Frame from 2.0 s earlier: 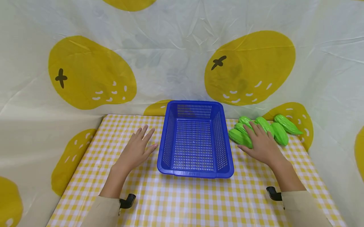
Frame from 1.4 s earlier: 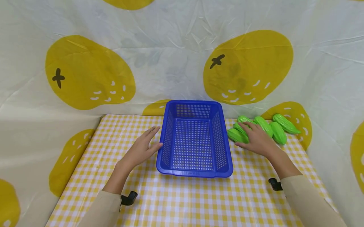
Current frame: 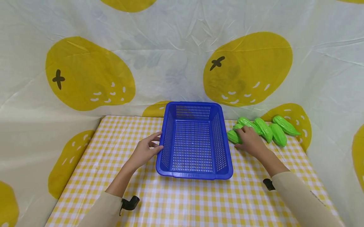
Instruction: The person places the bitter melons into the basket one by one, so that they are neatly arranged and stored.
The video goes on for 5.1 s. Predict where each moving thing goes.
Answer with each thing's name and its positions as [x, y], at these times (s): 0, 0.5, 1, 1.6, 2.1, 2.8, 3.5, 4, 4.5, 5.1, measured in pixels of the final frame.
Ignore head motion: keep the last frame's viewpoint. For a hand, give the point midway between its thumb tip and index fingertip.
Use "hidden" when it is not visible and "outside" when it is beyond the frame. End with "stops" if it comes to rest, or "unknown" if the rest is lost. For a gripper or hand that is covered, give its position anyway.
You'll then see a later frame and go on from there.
green bitter melon: [235, 137] [237, 138] [241, 133] [240, 126] [229, 122] [205, 126] [192, 138] [187, 150] [185, 159] [184, 165]
right hand: [240, 139] [240, 138] [244, 134] [242, 125] [231, 120] [205, 125] [191, 138] [185, 149] [184, 159] [184, 164]

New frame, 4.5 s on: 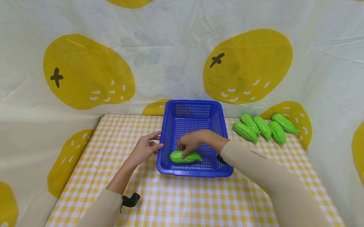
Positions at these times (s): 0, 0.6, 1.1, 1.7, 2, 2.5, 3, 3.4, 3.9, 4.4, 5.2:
green bitter melon: [185, 157] [185, 163] stops
right hand: [184, 157] [184, 163] [184, 164] [185, 155] [189, 148] [205, 132] [232, 116] [243, 117] [244, 125] [242, 127] [241, 131]

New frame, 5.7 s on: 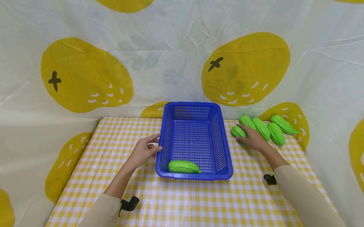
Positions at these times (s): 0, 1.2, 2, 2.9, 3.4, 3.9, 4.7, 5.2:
green bitter melon: [241, 133] [234, 120] [203, 121] [185, 139] [184, 148] [185, 154] stops
right hand: [241, 131] [233, 116] [200, 119] [181, 138] [181, 148] [182, 153] [182, 155] [184, 148]

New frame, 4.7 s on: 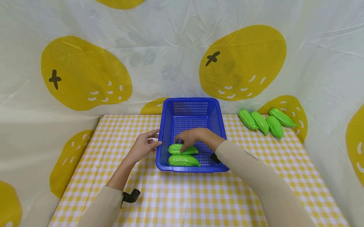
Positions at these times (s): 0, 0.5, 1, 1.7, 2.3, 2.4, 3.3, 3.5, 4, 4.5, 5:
green bitter melon: [248, 119] [248, 119] [248, 119] [248, 119] [248, 119] [248, 119] [245, 118] [244, 118] [243, 119] [241, 120] [240, 119]
right hand: [181, 149] [183, 142] [193, 127] [229, 106] [250, 112] [250, 113] [249, 118] stops

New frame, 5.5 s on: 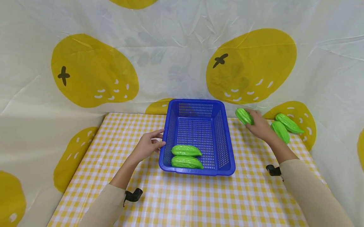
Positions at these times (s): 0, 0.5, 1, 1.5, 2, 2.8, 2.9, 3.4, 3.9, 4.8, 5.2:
green bitter melon: [245, 117] [237, 110] [220, 109] [202, 113] [192, 123] [185, 136] [185, 137] stops
right hand: [250, 116] [241, 109] [224, 108] [205, 112] [195, 123] [189, 136] [189, 138] [189, 141] stops

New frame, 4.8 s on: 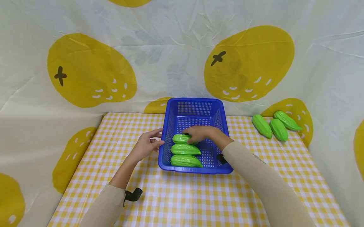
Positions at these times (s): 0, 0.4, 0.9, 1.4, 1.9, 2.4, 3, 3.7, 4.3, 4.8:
right hand: [187, 139] [187, 140] [187, 140] [188, 137] [192, 124] [217, 112] [254, 116] [265, 120] [264, 122] [264, 123]

